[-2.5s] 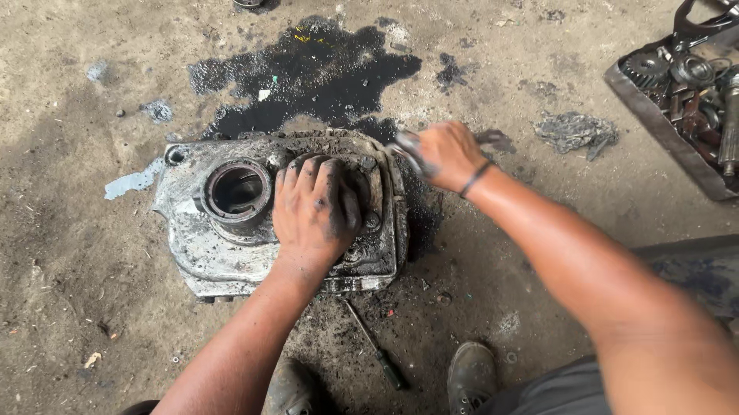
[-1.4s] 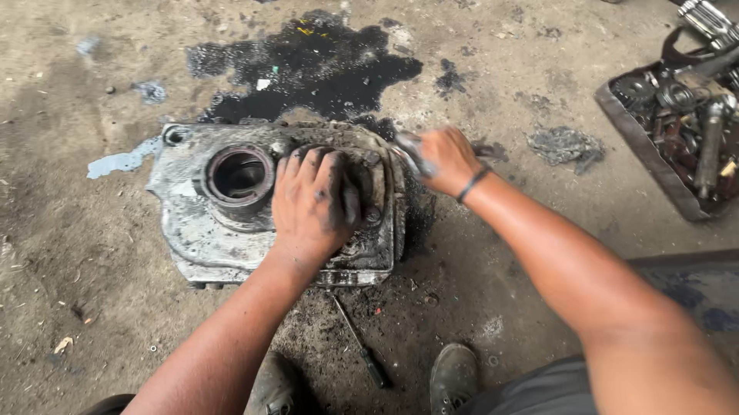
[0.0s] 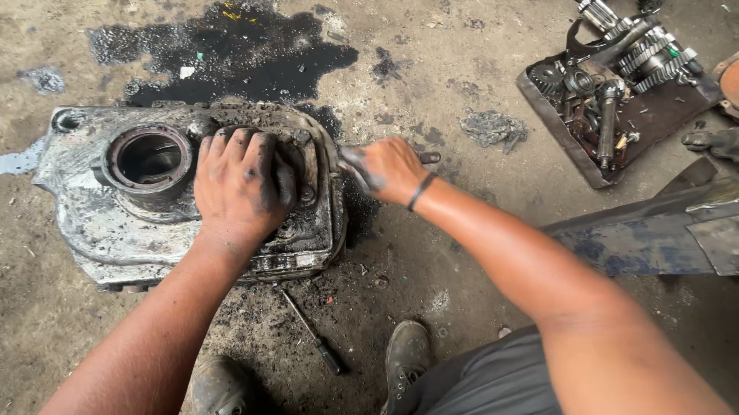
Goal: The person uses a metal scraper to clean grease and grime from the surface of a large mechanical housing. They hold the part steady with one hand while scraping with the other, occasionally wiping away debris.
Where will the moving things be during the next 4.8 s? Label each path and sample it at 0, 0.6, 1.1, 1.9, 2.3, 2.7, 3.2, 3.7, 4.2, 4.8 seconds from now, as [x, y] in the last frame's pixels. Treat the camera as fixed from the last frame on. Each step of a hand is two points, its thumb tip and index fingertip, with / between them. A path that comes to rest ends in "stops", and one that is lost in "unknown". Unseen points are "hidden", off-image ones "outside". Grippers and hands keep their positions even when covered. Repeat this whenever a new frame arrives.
metal scraper: [388, 160] [379, 142] [393, 159] [393, 167] [389, 150] [377, 139] [387, 140] [381, 135] [399, 156] [386, 178]
left hand: [279, 164]/[266, 150] [274, 167]/[264, 148] [286, 168]/[272, 152] [287, 165]/[277, 151] [288, 166]/[276, 149] [290, 169]/[277, 153] [293, 169]/[281, 151] [295, 169]/[282, 149] [298, 171]/[285, 149] [291, 167]/[282, 148]
right hand: [355, 151]/[336, 139] [349, 144]/[340, 139] [362, 153]/[340, 142] [359, 159]/[350, 160] [346, 141]/[349, 143] [349, 133]/[339, 121] [362, 138]/[346, 131] [350, 134]/[341, 125] [362, 148]/[353, 149] [363, 171]/[359, 164]

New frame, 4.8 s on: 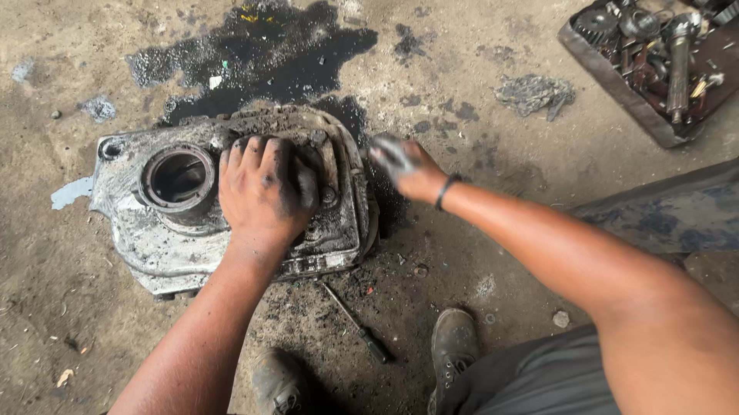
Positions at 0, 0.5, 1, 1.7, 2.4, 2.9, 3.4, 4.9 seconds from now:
metal scraper: [406, 165] [366, 132] [377, 140] [385, 177] [382, 172] [413, 175] [411, 185] [423, 173]
right hand: [381, 160]/[377, 153] [346, 125]/[338, 122] [353, 133]/[350, 137] [370, 163]/[362, 168] [366, 160]/[361, 166] [378, 165]/[395, 179] [378, 175]/[383, 169] [384, 177]/[387, 171]

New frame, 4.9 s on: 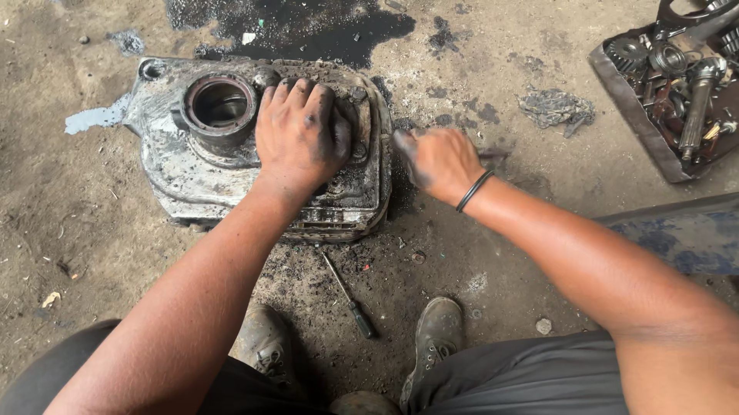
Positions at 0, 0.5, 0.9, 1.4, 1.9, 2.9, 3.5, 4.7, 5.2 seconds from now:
metal scraper: [447, 151] [448, 163] [446, 173] [444, 148] [447, 155] [440, 183] [441, 161] [442, 178] [444, 173]
right hand: [410, 148]/[412, 145] [415, 151]/[411, 153] [421, 166]/[408, 154] [422, 153]/[411, 138] [408, 151]/[409, 153] [409, 161]/[403, 155] [412, 158]/[409, 156] [421, 186]/[410, 158] [426, 180]/[416, 159]

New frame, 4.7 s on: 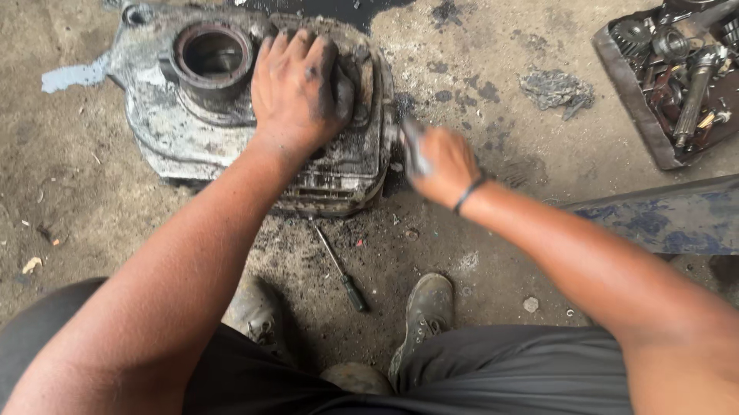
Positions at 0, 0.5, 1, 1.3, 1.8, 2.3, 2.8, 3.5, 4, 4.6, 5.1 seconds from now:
metal scraper: [441, 156] [444, 151] [452, 177] [465, 139] [442, 162] [449, 148] [447, 165] [448, 153] [449, 164] [454, 134] [458, 125]
right hand: [419, 163]/[410, 134] [425, 157]/[416, 135] [419, 168]/[419, 172] [432, 137]/[432, 129] [428, 145]/[408, 132] [418, 141]/[407, 129] [411, 138]/[409, 140] [400, 130]/[414, 150] [404, 130]/[427, 164] [404, 113]/[431, 147] [407, 105]/[433, 139]

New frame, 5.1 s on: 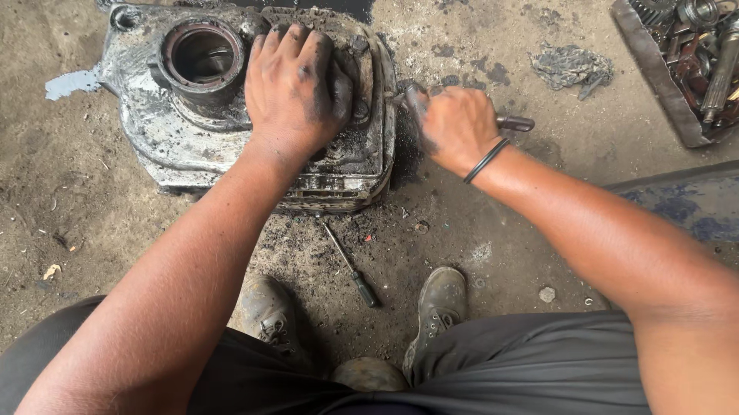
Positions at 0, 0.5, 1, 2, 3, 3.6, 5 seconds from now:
metal scraper: [462, 112] [436, 135] [454, 127] [432, 164] [423, 165] [444, 174] [438, 190]
right hand: [407, 94]/[437, 128] [415, 128]/[407, 121] [420, 113]/[415, 115] [413, 151]/[404, 147] [391, 115]/[394, 138] [418, 153]/[411, 142] [412, 180]/[414, 182]

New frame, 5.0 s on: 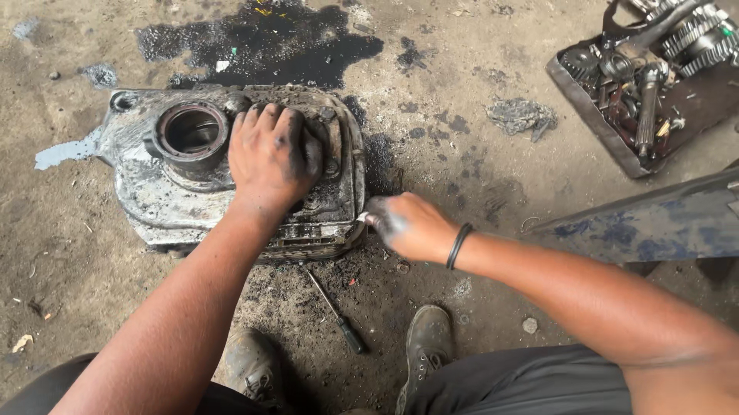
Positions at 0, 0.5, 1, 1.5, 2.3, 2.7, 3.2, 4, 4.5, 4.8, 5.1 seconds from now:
metal scraper: [410, 231] [406, 200] [405, 175] [407, 177] [385, 175] [382, 171] [382, 170] [385, 190] [381, 171] [344, 112] [355, 102]
left hand: [308, 139]/[296, 126] [308, 138]/[292, 123] [311, 137]/[295, 126] [312, 137]/[294, 117] [316, 141]/[304, 112] [321, 133]/[308, 105] [320, 134]/[308, 108] [335, 168]/[338, 127] [378, 181]/[376, 154] [361, 101]/[342, 100] [376, 98]/[354, 97]
right hand: [386, 223]/[389, 225] [391, 184]/[379, 171] [391, 171]/[373, 151] [381, 144]/[381, 137] [383, 168]/[377, 149] [378, 165]/[376, 158] [377, 164]/[371, 156] [372, 136]/[370, 146] [381, 129]/[373, 136] [373, 151]/[372, 140] [372, 153]/[371, 149]

